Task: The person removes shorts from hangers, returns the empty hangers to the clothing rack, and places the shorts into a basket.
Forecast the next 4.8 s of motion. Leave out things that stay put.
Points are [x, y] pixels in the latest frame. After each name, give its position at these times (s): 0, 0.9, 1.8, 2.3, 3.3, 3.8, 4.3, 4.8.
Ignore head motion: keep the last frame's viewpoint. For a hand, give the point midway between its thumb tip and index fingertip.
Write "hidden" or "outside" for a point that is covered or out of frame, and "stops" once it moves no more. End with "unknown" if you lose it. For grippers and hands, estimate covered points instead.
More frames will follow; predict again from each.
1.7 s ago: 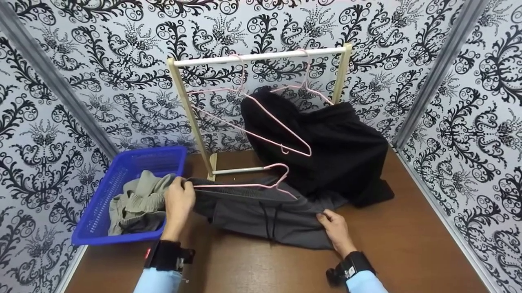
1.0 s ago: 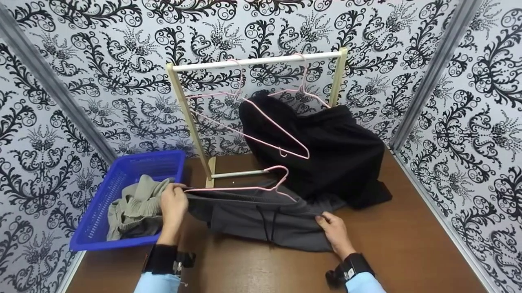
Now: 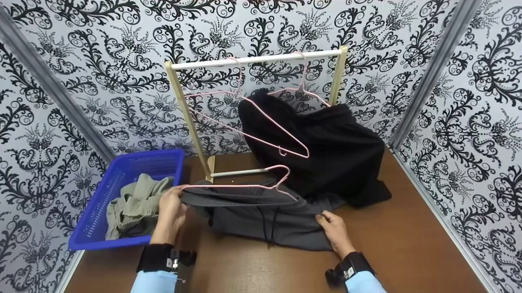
left hand: [188, 191] [188, 194] [201, 200] [200, 201] [199, 197] [203, 202] [209, 202] [220, 199]

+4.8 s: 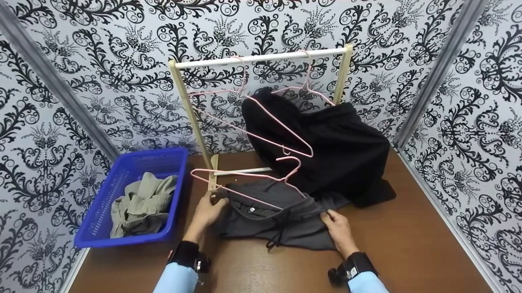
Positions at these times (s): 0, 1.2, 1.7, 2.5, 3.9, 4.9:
pink wire hanger: [268, 190] [268, 190] [268, 190] [252, 183] [242, 182] [236, 178]
left hand: [224, 198] [237, 194] [246, 174] [256, 174] [244, 169] [237, 167]
right hand: [323, 218] [323, 218] [325, 215] [321, 211] [323, 206] [325, 208]

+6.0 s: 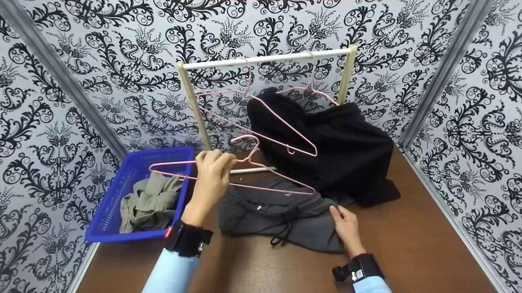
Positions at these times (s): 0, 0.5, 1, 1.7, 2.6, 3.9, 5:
pink wire hanger: [238, 173] [238, 172] [242, 175] [252, 180] [262, 181] [271, 169] [278, 152]
left hand: [237, 162] [237, 162] [240, 163] [251, 166] [261, 168] [257, 159] [248, 164]
right hand: [334, 214] [333, 211] [336, 207] [336, 196] [327, 201] [335, 200] [343, 191]

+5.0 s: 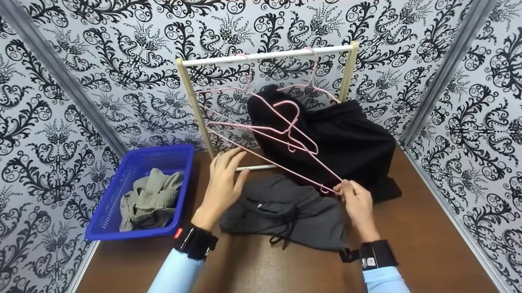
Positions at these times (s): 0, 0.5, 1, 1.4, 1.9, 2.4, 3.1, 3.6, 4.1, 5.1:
pink wire hanger: [279, 150] [276, 137] [271, 128] [266, 121] [260, 114] [252, 108] [246, 108] [243, 109] stops
right hand: [344, 189] [341, 180] [338, 170] [334, 159] [325, 147] [318, 138] [309, 135] [305, 136] [305, 138] [323, 143]

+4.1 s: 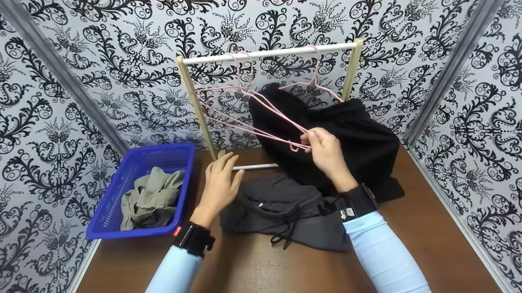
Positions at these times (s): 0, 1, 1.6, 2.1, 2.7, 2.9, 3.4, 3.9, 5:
left hand: [242, 165] [247, 164] [248, 170] [249, 181] [253, 192] [255, 195] [261, 202] [268, 206] [280, 203]
right hand: [307, 137] [325, 143] [331, 158] [331, 170] [328, 176] [327, 177] [325, 177] [321, 177] [314, 179]

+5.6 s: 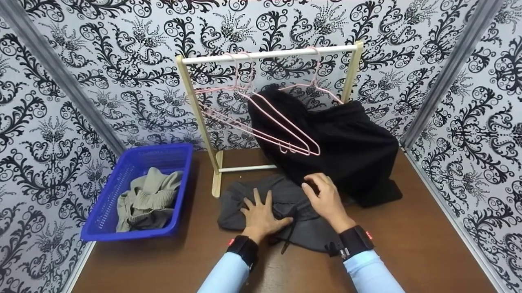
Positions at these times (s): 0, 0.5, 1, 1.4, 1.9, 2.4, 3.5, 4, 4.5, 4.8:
dark gray drawstring shorts: [283, 212] [283, 212] [282, 212] [281, 215] [280, 218] [276, 220] [272, 207] [264, 199] [253, 191] [246, 188]
left hand: [282, 207] [285, 210] [282, 209] [277, 212] [274, 213] [267, 214] [250, 196] [243, 188] [231, 179] [222, 175]
right hand: [305, 183] [301, 184] [297, 186] [298, 188] [299, 190] [299, 192] [300, 192] [299, 192] [295, 192] [294, 192]

